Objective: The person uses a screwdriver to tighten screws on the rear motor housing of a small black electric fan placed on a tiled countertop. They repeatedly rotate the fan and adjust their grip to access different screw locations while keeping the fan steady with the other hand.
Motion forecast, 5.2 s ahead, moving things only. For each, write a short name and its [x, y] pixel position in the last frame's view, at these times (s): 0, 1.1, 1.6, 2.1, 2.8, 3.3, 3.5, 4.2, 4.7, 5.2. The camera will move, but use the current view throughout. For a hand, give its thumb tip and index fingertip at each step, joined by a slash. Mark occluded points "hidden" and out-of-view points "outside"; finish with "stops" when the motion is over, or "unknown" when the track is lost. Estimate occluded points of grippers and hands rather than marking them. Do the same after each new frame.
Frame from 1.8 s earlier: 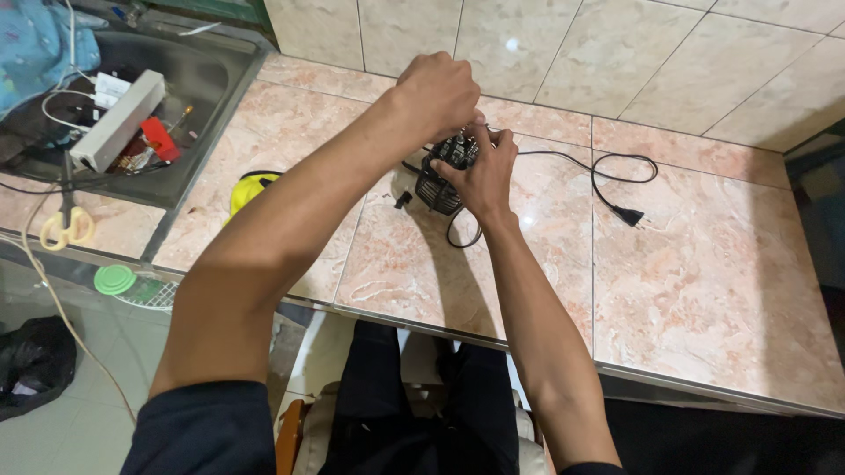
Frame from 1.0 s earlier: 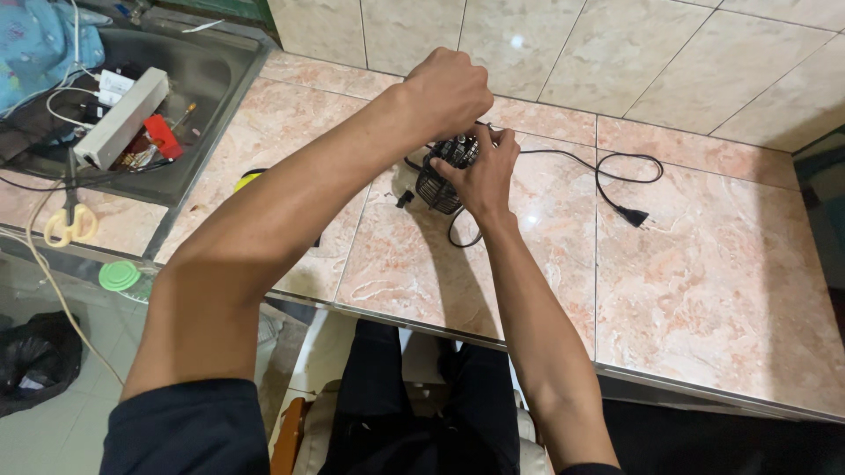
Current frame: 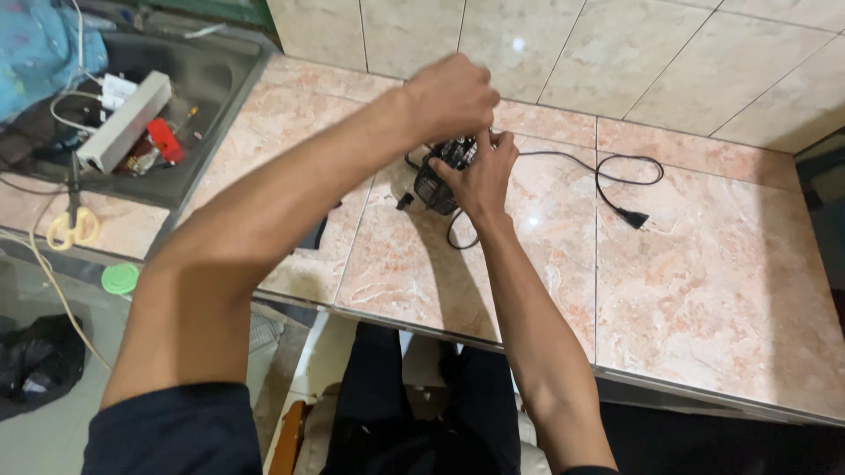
small black electric fan: [445, 175] [466, 155] [466, 141] [460, 135] [460, 130] [452, 126] [453, 125] [450, 132] stops
black-handled screwdriver: hidden [489, 112] [464, 87] [455, 75] [463, 63] [460, 64] [461, 68] [457, 69] [461, 71] [462, 64]
left hand: [467, 117]/[462, 114] [468, 126]/[472, 117] [458, 101]/[452, 101] [453, 96]/[452, 93] [459, 83]/[461, 79] [453, 81]/[455, 77] [453, 82]/[450, 85] [448, 85]/[443, 87] [451, 87]/[445, 89] [459, 83]/[445, 87]
right hand: [431, 166]/[470, 129] [473, 147]/[503, 119] [468, 135]/[484, 100] [460, 132]/[475, 93] [470, 118]/[476, 86] [464, 113]/[471, 84] [463, 114]/[471, 85] [447, 102]/[459, 87] [451, 100]/[464, 84] [454, 108]/[465, 91]

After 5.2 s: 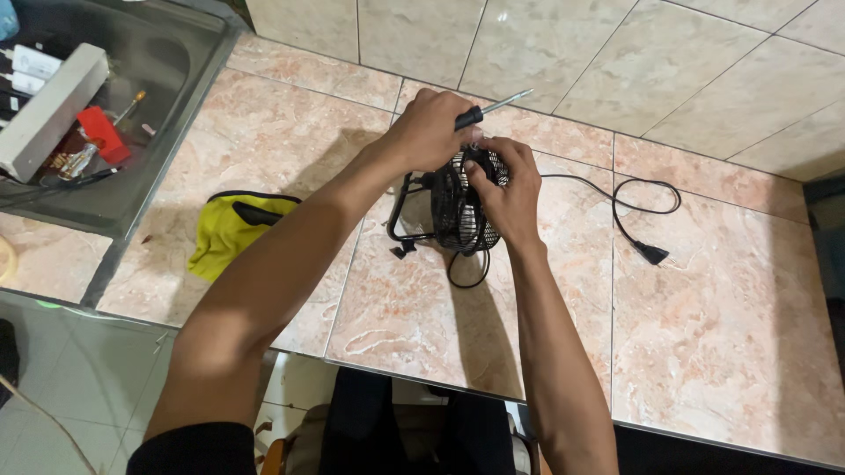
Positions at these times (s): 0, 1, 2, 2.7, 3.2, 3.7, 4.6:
small black electric fan: [462, 201] [463, 210] [488, 242] stops
black-handled screwdriver: [483, 112] [481, 123] [510, 187] [509, 190] [510, 197] [508, 176] hidden
left hand: [479, 138]/[460, 137] [479, 149]/[467, 149] [499, 219]/[490, 205] [503, 218]/[485, 208] [504, 221]/[486, 217] [508, 205]/[483, 197] [482, 239]/[471, 225]
right hand: [471, 167]/[484, 145] [465, 182]/[483, 157] [462, 264]/[511, 215] [464, 261]/[508, 219] [463, 263]/[506, 219] [471, 253]/[511, 217] [469, 252]/[509, 216]

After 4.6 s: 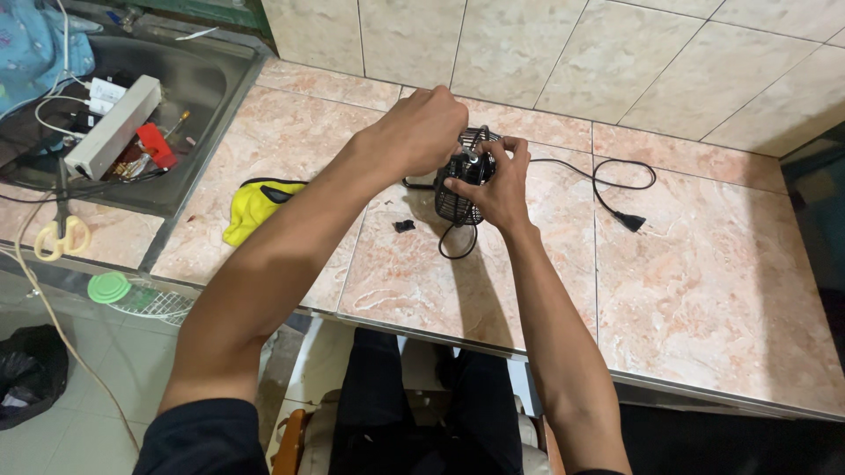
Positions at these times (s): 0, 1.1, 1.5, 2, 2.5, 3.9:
left hand: [448, 149]/[440, 140] [486, 140]/[484, 135] [493, 140]/[488, 135] [485, 131]/[482, 119] [477, 128]/[470, 121] [478, 131]/[477, 106]

